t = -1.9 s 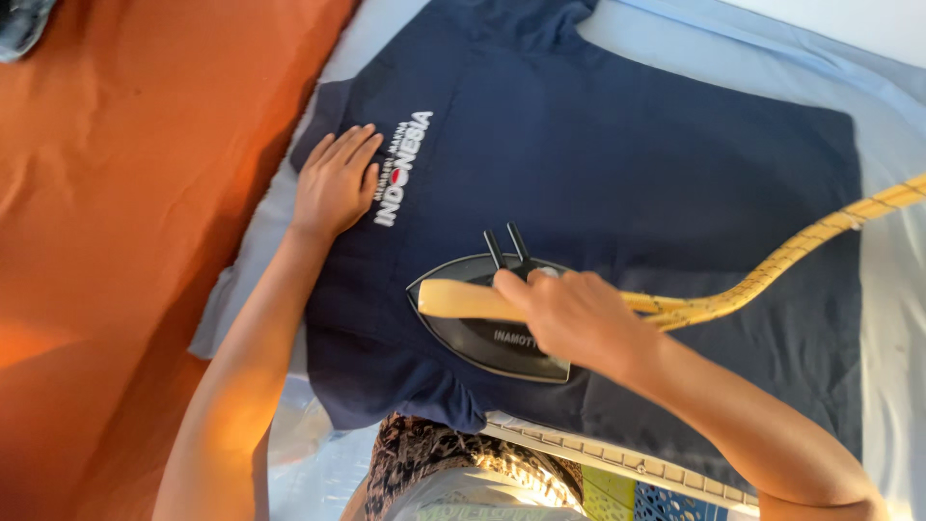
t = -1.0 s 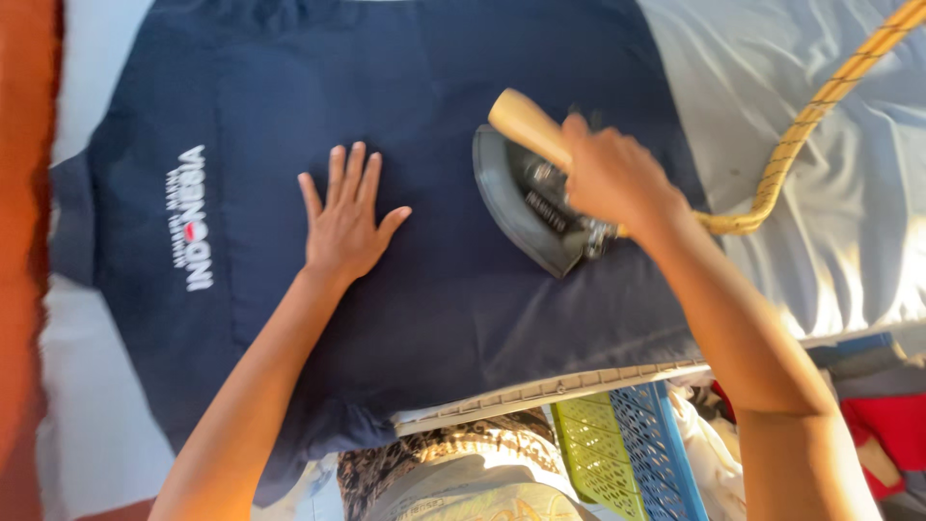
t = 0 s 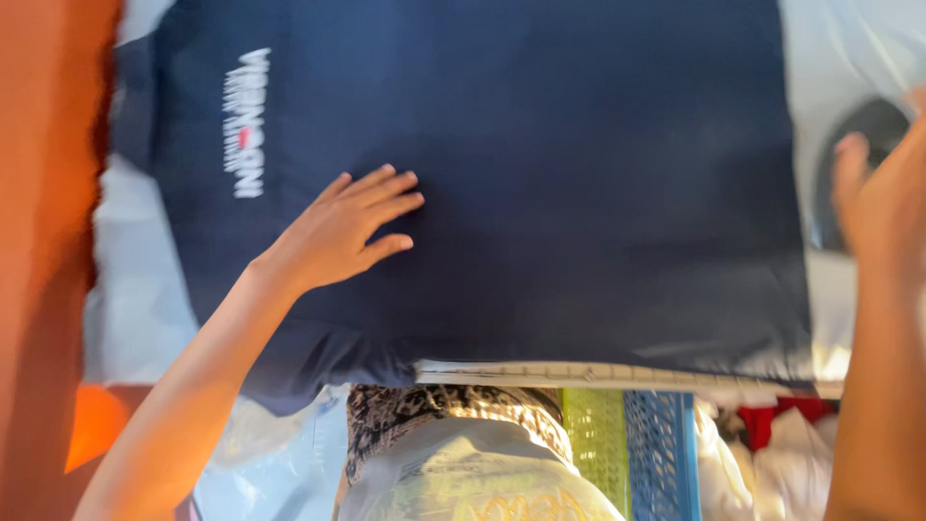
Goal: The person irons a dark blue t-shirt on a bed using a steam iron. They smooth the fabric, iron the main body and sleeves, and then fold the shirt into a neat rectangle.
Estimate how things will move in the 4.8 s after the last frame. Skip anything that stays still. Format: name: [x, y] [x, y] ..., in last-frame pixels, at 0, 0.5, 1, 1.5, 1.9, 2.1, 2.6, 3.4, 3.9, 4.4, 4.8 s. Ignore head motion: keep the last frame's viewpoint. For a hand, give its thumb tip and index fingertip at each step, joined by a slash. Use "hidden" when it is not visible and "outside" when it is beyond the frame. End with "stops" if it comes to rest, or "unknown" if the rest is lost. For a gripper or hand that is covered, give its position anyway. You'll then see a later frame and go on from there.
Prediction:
dark blue t-shirt: [470, 159] [463, 171] [474, 148] [480, 148] [491, 118] [512, 74] [488, 112] [496, 109] [486, 99] [492, 90] [488, 80]
left hand: [406, 246]/[415, 198] [335, 334]/[341, 312] [419, 302]/[397, 273] [332, 345]/[323, 304] [317, 215]/[327, 181] [361, 123]/[358, 75] [292, 265]/[334, 150] [306, 4]/outside outside/[238, 2] [306, 16]/[284, 20] outside/[224, 4]
right hand: [817, 165]/[868, 123] [424, 383]/[407, 356] [412, 265]/[421, 249] [728, 326]/[720, 298] [801, 263]/[809, 237] [772, 178]/[813, 134] [720, 205]/[763, 162] [427, 146]/[430, 74] [389, 56]/[395, 50] [407, 47]/outside [382, 24]/outside

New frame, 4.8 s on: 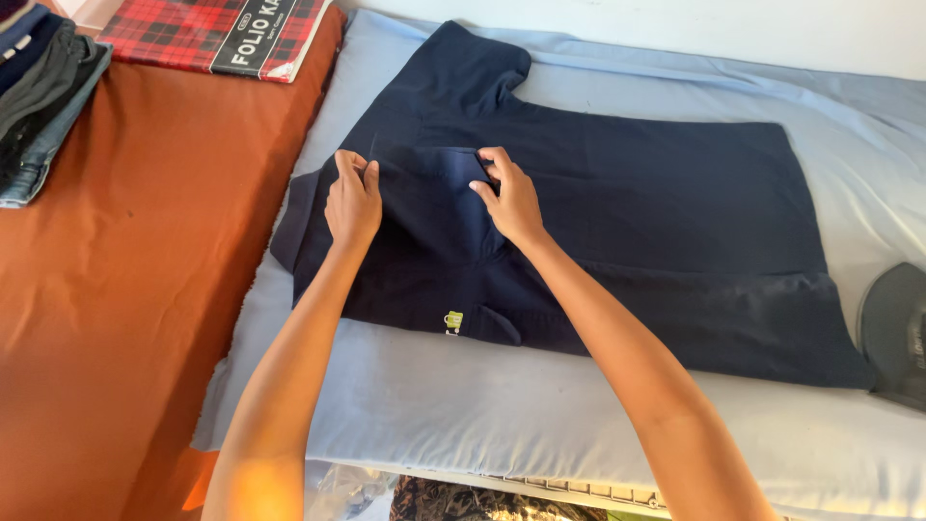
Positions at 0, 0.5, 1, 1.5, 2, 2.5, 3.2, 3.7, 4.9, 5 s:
black steam iron with wooden handle: [898, 333] [898, 333] [898, 333] [898, 333] outside outside [857, 329] [818, 362] [639, 338] [617, 337]
dark blue t-shirt: [561, 224] [565, 237] [563, 232] [541, 238] stops
left hand: [377, 166]/[359, 169] [356, 259]/[333, 268] [334, 270]/[311, 280] [457, 280]/[460, 244] [773, 427]/[784, 362] [622, 349]/[653, 324] [560, 337]/[586, 314] [552, 345]/[573, 317] [434, 305]/[414, 236] [426, 300]/[397, 230]
right hand: [472, 183]/[484, 154] [462, 259]/[467, 218] [458, 314]/[449, 266] [665, 311]/[668, 267] outside outside [886, 294]/outside [846, 343]/[902, 343] [654, 332]/[680, 306] [633, 342]/[653, 310]

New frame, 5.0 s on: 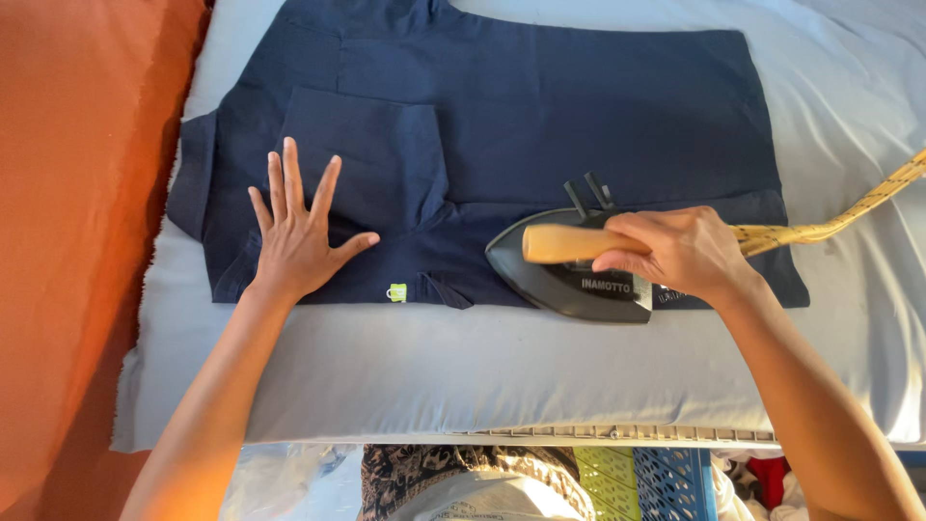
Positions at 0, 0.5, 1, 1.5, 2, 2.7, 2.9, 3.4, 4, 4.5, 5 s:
black steam iron with wooden handle: [579, 263] [483, 254] [508, 200] [412, 222] [392, 149] [360, 131] [405, 148] [521, 108] [543, 98] [533, 98] [452, 136]
dark blue t-shirt: [492, 166] [492, 166] [492, 166] [502, 155] [492, 164] [481, 162] [481, 164] [464, 158] [469, 149] [483, 153] [483, 153]
left hand: [377, 240]/[336, 163] [299, 199]/[269, 201] [292, 188]/[276, 207] [319, 128]/[301, 115] [301, 192]/[262, 194] [286, 242]/[247, 230] [283, 241]/[245, 228] [280, 149]/[235, 112] [283, 62]/[276, 56] [369, 198]/[352, 132] [377, 184]/[335, 111]
right hand: [594, 268]/[615, 233] [489, 243]/[514, 210] [506, 161]/[538, 153] [391, 181]/[423, 164] [371, 104]/[416, 104] [319, 76]/[361, 69] [369, 91]/[402, 74] [510, 49]/[544, 15] [397, 67]/[408, 58] [535, 63]/[574, 12] [482, 89]/[495, 52]

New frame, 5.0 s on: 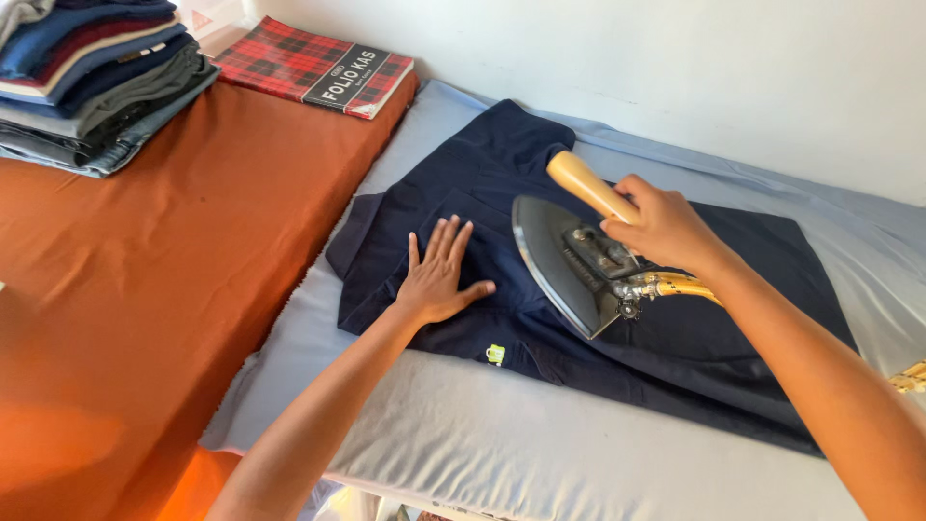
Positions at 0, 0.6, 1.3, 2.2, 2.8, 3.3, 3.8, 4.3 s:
black steam iron with wooden handle: [579, 260] [536, 310] [535, 239] [902, 334] outside stops
left hand: [496, 291]/[473, 231] [436, 233]/[437, 213] [450, 250]/[445, 218] [434, 261]/[433, 243] [533, 260]/[531, 227] [511, 243]/[503, 228] [555, 306]/[571, 272] [584, 339]/[580, 287]
right hand: [606, 230]/[617, 206] [550, 276]/[541, 246] [549, 202]/[539, 178] outside [823, 395]/[818, 370] [855, 356]/[864, 341] [834, 476]/[832, 434] [918, 464]/[924, 450]

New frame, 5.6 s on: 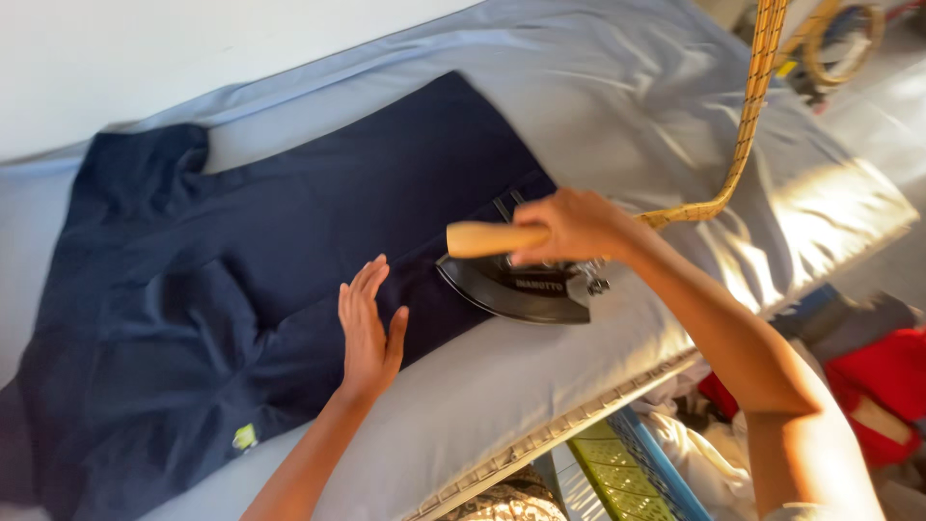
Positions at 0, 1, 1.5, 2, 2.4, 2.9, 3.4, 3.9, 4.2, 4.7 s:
black steam iron with wooden handle: [521, 275] [418, 338] [286, 412] [201, 417] [175, 383] [126, 367] [103, 424] [60, 422] [95, 385] [102, 458]
dark blue t-shirt: [289, 297] [289, 297] [289, 297] [289, 297] [289, 297] [291, 278] [268, 311] [269, 316] [273, 313] [276, 301]
left hand: [403, 311]/[385, 269] [132, 388]/[83, 370] [123, 393]/[78, 396] [113, 390]/[67, 391] [124, 305]/[93, 317] [97, 303]/[89, 309] [105, 423]/[96, 442] [85, 432]/[70, 459] [105, 430]/[80, 456] [127, 453]/[86, 466]
right hand: [516, 260]/[526, 233] [448, 320]/[453, 285] [333, 372]/[343, 328] [236, 355]/[265, 321] [202, 327]/[240, 296] [152, 306]/[194, 285] [151, 363]/[181, 328] [90, 354]/[120, 321] [97, 319]/[133, 289] [135, 385]/[174, 352]

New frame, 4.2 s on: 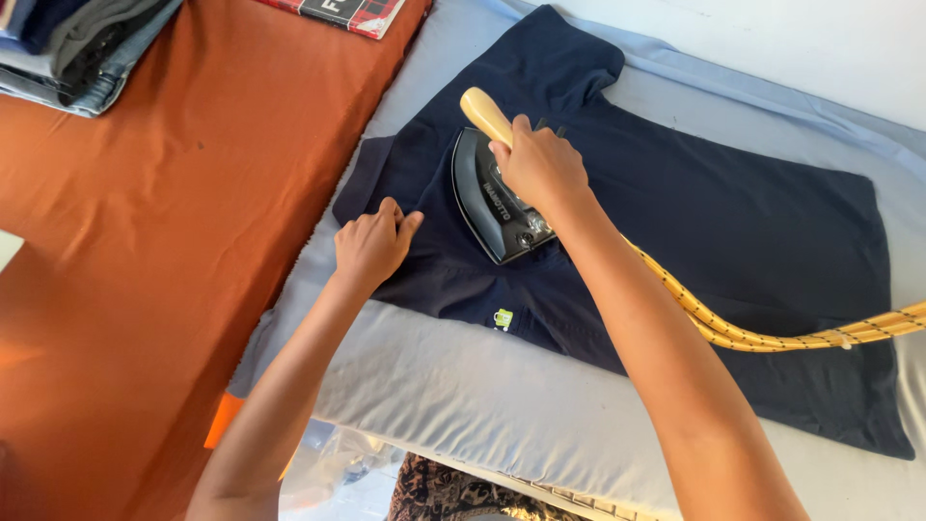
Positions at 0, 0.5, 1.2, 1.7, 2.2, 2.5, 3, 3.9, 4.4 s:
black steam iron with wooden handle: [501, 195] [511, 250] [605, 313] [724, 368] [838, 412] outside outside stops
dark blue t-shirt: [615, 239] [624, 231] [624, 231] [624, 231] [624, 231] [624, 231] [624, 231] [613, 220] [612, 228]
left hand: [417, 221]/[390, 225] [413, 247]/[387, 234] [491, 230]/[497, 191] [539, 264]/[526, 199] [533, 265]/[526, 205] [528, 268]/[523, 208] [454, 151]/[455, 115] [400, 223]/[422, 217] [462, 222]/[488, 203]
right hand: [491, 148]/[520, 145] [505, 213]/[528, 210] [623, 287]/[652, 284] [770, 342]/[799, 347] [905, 389]/outside outside [658, 258]/[670, 219] [542, 251]/[529, 244] [524, 242]/[512, 225]

